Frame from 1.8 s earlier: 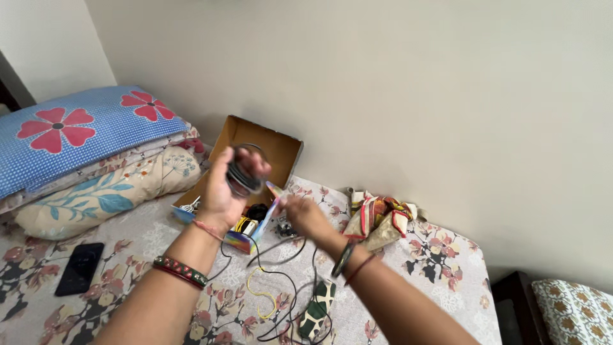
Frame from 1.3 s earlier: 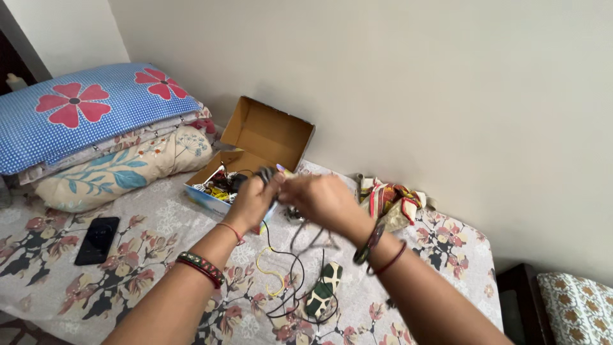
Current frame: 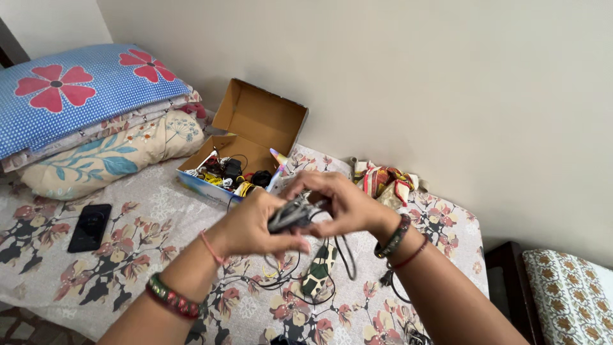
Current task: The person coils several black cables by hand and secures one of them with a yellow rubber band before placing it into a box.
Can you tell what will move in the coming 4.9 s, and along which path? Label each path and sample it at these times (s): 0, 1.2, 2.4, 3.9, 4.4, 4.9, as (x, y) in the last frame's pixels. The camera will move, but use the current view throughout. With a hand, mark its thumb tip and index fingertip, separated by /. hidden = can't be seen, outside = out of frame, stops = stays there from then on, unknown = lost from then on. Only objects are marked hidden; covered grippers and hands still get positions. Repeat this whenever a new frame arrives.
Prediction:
long black cable: (291, 216) (298, 192) (273, 177) (277, 252) (250, 180) (271, 217)
left hand: (304, 249)/(293, 243) (293, 187)/(300, 184) (245, 156)/(255, 168) (266, 230)/(270, 256) (225, 173)/(237, 171) (273, 228)/(272, 230)
right hand: (303, 230)/(286, 199) (301, 192)/(298, 186) (349, 186)/(314, 190) (388, 164)/(383, 165) (309, 230)/(307, 231) (303, 224)/(320, 219)

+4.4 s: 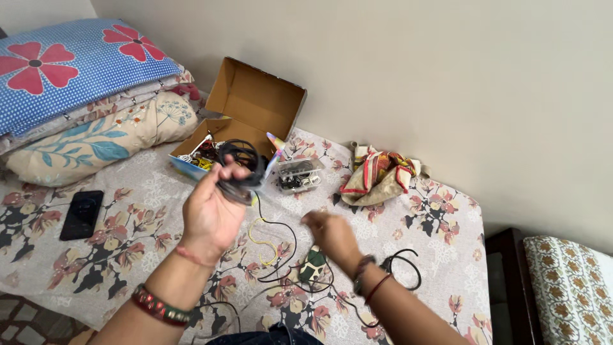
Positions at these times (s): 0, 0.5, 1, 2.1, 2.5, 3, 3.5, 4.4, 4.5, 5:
long black cable: (239, 171) (262, 211) (225, 171) (263, 203) (129, 104) (228, 218) (250, 199) (268, 222) (270, 223) (216, 176)
left hand: (212, 165)/(225, 162) (264, 222)/(264, 223) (194, 162)/(212, 165) (233, 179)/(252, 201) (80, 100)/(109, 98) (237, 205)/(226, 226) (211, 178)/(239, 186) (262, 212)/(266, 225) (253, 205)/(266, 225) (172, 162)/(202, 166)
right hand: (303, 221)/(301, 221) (294, 219)/(313, 214) (296, 208)/(283, 218) (290, 175)/(290, 191) (231, 270)/(238, 287) (342, 166)/(337, 165) (317, 174)/(313, 180) (284, 191)/(294, 184) (289, 180)/(292, 182) (265, 219)/(263, 238)

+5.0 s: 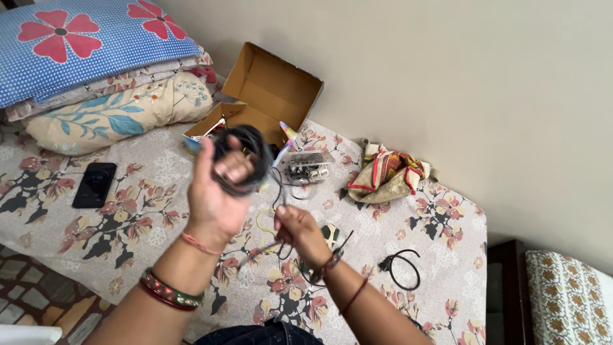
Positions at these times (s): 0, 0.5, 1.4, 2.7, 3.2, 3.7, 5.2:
long black cable: (240, 159) (205, 156) (203, 142) (228, 133) (229, 147) (297, 235) (224, 146)
left hand: (202, 141)/(230, 148) (234, 165)/(222, 166) (152, 129)/(184, 132) (179, 104)/(218, 126) (219, 130)/(236, 143) (308, 222)/(300, 238) (200, 126)/(219, 137)
right hand: (280, 206)/(276, 225) (283, 248)/(287, 259) (281, 199)/(275, 221) (333, 152)/(331, 169) (287, 232)/(301, 228) (316, 178)/(322, 177) (323, 227)/(331, 236)

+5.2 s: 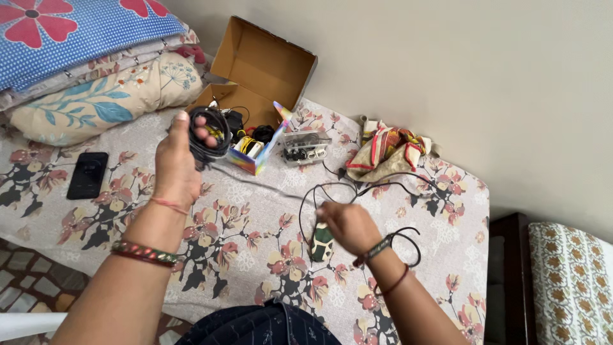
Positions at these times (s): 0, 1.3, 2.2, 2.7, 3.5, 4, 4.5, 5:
long black cable: (208, 133) (298, 229) (304, 205) (300, 205) (275, 181) (284, 236) (224, 173) outside
left hand: (180, 113)/(202, 124) (302, 234)/(302, 238) (310, 209)/(309, 197) (303, 196)/(304, 190) (281, 180)/(263, 174) (296, 222)/(288, 229) (182, 135)/(209, 152) outside
right hand: (318, 211)/(328, 219) (318, 251)/(293, 189) (309, 212)/(309, 171) (335, 198)/(326, 182) (291, 225)/(290, 222) (304, 196)/(315, 193) (302, 188)/(293, 194) (369, 219)/(370, 222)

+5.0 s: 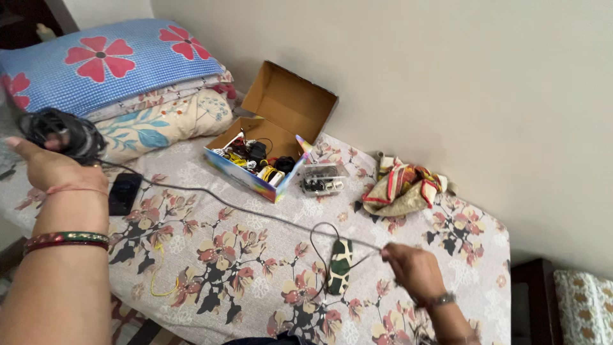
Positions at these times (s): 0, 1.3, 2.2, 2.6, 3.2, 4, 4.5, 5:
long black cable: (65, 136) (278, 196) (300, 234) (300, 252) (256, 180) (314, 231) (241, 152) (300, 203)
left hand: (14, 132)/(55, 132) (273, 182)/(274, 196) (303, 221)/(289, 232) (314, 248)/(301, 250) (263, 172)/(253, 175) (314, 207)/(316, 223) (221, 141)/(235, 149) (302, 198)/(302, 190)
right hand: (385, 253)/(386, 256) (301, 214)/(295, 226) (309, 223)/(327, 217) (315, 222)/(331, 219) (278, 257)/(288, 266) (331, 206)/(327, 211) (288, 256)/(299, 263) (334, 226)/(342, 226)

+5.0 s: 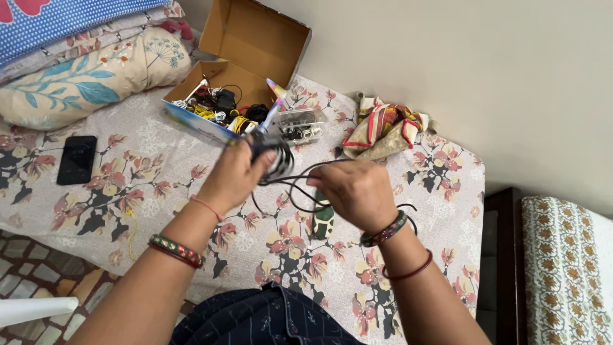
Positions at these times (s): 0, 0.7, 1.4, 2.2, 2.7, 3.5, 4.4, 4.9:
long black cable: (269, 158) (227, 176) (100, 91) (234, 154) (293, 203) (307, 179) (306, 171) (296, 176)
left hand: (272, 153)/(271, 143) (229, 147)/(238, 159) (15, 65)/(67, 94) (214, 123)/(223, 149) (305, 225)/(290, 208) (306, 191)/(297, 159) (298, 174)/(290, 160) (291, 174)/(286, 151)
right hand: (310, 181)/(318, 180) (334, 174)/(346, 176) (364, 192)/(352, 180) (334, 204)/(349, 154) (292, 240)/(290, 135) (319, 188)/(307, 166) (318, 176)/(311, 162) (362, 143)/(357, 155)

